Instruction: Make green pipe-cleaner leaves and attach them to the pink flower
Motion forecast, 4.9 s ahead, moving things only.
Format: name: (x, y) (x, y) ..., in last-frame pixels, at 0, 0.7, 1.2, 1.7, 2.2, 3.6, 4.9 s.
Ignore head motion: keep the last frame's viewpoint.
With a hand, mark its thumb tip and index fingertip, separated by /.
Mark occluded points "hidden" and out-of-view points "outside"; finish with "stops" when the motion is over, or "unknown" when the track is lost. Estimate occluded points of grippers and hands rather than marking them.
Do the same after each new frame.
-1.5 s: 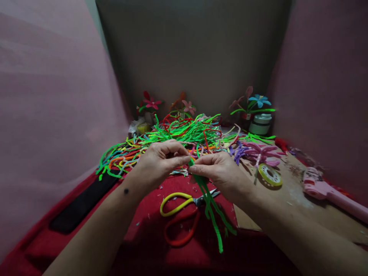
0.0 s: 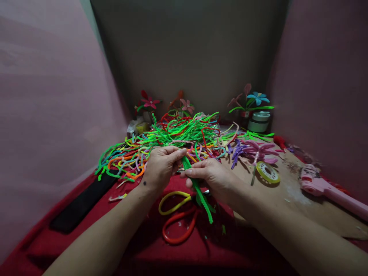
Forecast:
green pipe-cleaner leaf: (194, 182) (189, 168) (186, 169) (186, 168) (186, 169) (186, 164) (187, 167)
left hand: (188, 149)/(184, 160) (187, 150)/(177, 164) (185, 152)/(181, 161) (184, 151)/(173, 164) (180, 149)/(175, 151) (192, 162)/(181, 171) (179, 148)/(171, 151)
right hand: (185, 174)/(184, 179) (186, 176)/(188, 181) (189, 178)/(185, 178) (187, 178)/(188, 181) (188, 178)/(190, 181) stops

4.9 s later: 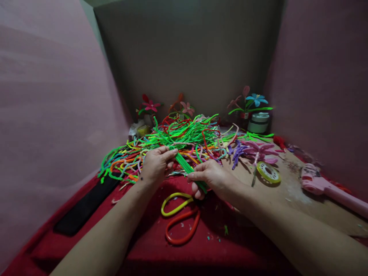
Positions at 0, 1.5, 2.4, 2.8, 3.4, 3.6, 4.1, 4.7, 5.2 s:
green pipe-cleaner leaf: (189, 168) (201, 172) (196, 167) (192, 162) (191, 161) (192, 163) (198, 160) (200, 166) (202, 171)
left hand: (180, 150)/(172, 153) (196, 174)/(198, 178) (189, 168)/(190, 171) (186, 164)/(187, 168) (187, 164)/(189, 169) (187, 166)/(190, 170) (191, 163)/(193, 166) (189, 167)/(189, 173) (193, 169)/(196, 173)
right hand: (188, 178)/(193, 183) (195, 179)/(189, 174) (201, 151)/(200, 157) (197, 163)/(202, 153) (197, 165)/(192, 166) (196, 166)/(195, 169) (196, 168)/(199, 166) (196, 167)/(193, 171) (202, 172)/(205, 175)

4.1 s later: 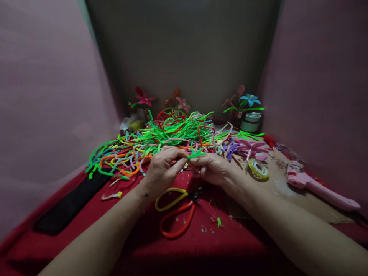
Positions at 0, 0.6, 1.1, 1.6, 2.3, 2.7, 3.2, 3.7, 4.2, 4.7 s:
green pipe-cleaner leaf: (194, 156) (196, 161) (197, 166) (193, 171) (178, 150) (181, 153) (183, 159) (181, 160) stops
left hand: (187, 159)/(189, 162) (184, 163)/(184, 168) (189, 165)/(191, 168) (185, 164)/(188, 168) (188, 155)/(184, 166) (190, 157)/(190, 155) (186, 151)/(184, 156) (182, 145)/(172, 156) (180, 146)/(175, 155) (176, 145)/(169, 157)
right hand: (192, 163)/(194, 162) (191, 162)/(188, 167) (197, 168)/(200, 170) (188, 167)/(190, 174) (185, 159)/(186, 167) (184, 164)/(186, 170) (183, 168)/(189, 174) (182, 168)/(185, 176) stops

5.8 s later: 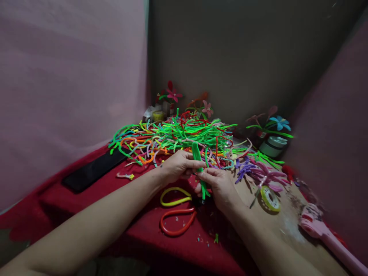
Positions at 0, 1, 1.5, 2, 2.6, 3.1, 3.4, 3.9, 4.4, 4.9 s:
green pipe-cleaner leaf: (200, 167) (198, 162) (233, 166) (222, 171) (224, 179) (224, 179) (224, 179) hidden hidden hidden
long green pipe cleaner: hidden hidden hidden hidden hidden (205, 159) (198, 155) (182, 155) (166, 158) (206, 164)
left hand: (205, 163)/(199, 167) (204, 162)/(201, 166) (201, 156)/(197, 160) (199, 155)/(196, 160) (195, 150)/(192, 152) (209, 153)/(203, 158) (203, 150)/(199, 154) (187, 155)/(182, 160) (171, 160)/(161, 167) (196, 144)/(190, 149)
right hand: (198, 173)/(200, 180) (197, 173)/(200, 178) (232, 171)/(236, 165) (233, 173)/(235, 172) (185, 188)/(184, 190) (184, 199)/(185, 202) (188, 190)/(189, 194) (206, 164)/(203, 153) (204, 161)/(202, 155) (211, 159)/(206, 161)

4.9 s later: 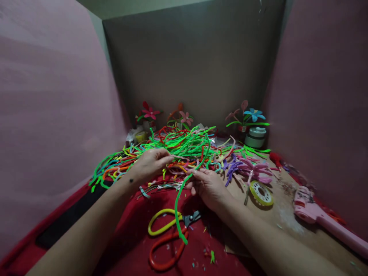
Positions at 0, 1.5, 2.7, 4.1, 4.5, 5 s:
long green pipe cleaner: (187, 178) (192, 178) (191, 180) (190, 179) (191, 179) (184, 190)
long green pipe cleaner: hidden (177, 143) hidden (171, 196) (188, 184) (186, 189)
left hand: (174, 160)/(171, 166) (179, 145)/(178, 149) unknown
right hand: (191, 171)/(188, 174) (194, 174)/(191, 175) (193, 175)/(191, 175) (193, 171)/(192, 169) (194, 171)/(195, 171) (203, 158)/(208, 162)

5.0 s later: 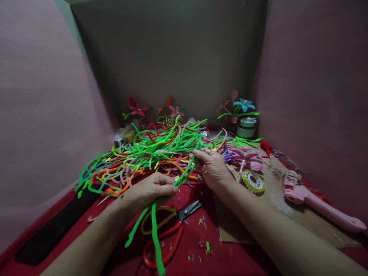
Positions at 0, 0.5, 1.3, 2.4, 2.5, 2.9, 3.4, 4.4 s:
long green pipe cleaner: (174, 186) (166, 190) (184, 181) (206, 171) (204, 171) (203, 153) (198, 147) (175, 178)
long green pipe cleaner: (177, 185) (170, 191) (184, 183) (206, 171) (204, 171) (203, 154) (198, 149) (173, 180)
left hand: (180, 191)/(169, 200) (174, 196)/(163, 204) (179, 193)/(177, 200) (192, 199)/(182, 210) (190, 197)/(182, 209) (177, 174)/(173, 185) (174, 178)/(173, 189) (180, 177)/(179, 181)
right hand: (193, 151)/(198, 155) (195, 150)/(202, 153) (208, 142)/(212, 145) (238, 121)/(243, 125) (239, 120)/(244, 124) (195, 146)/(195, 147) (190, 155)/(195, 155) (175, 171)/(178, 176)

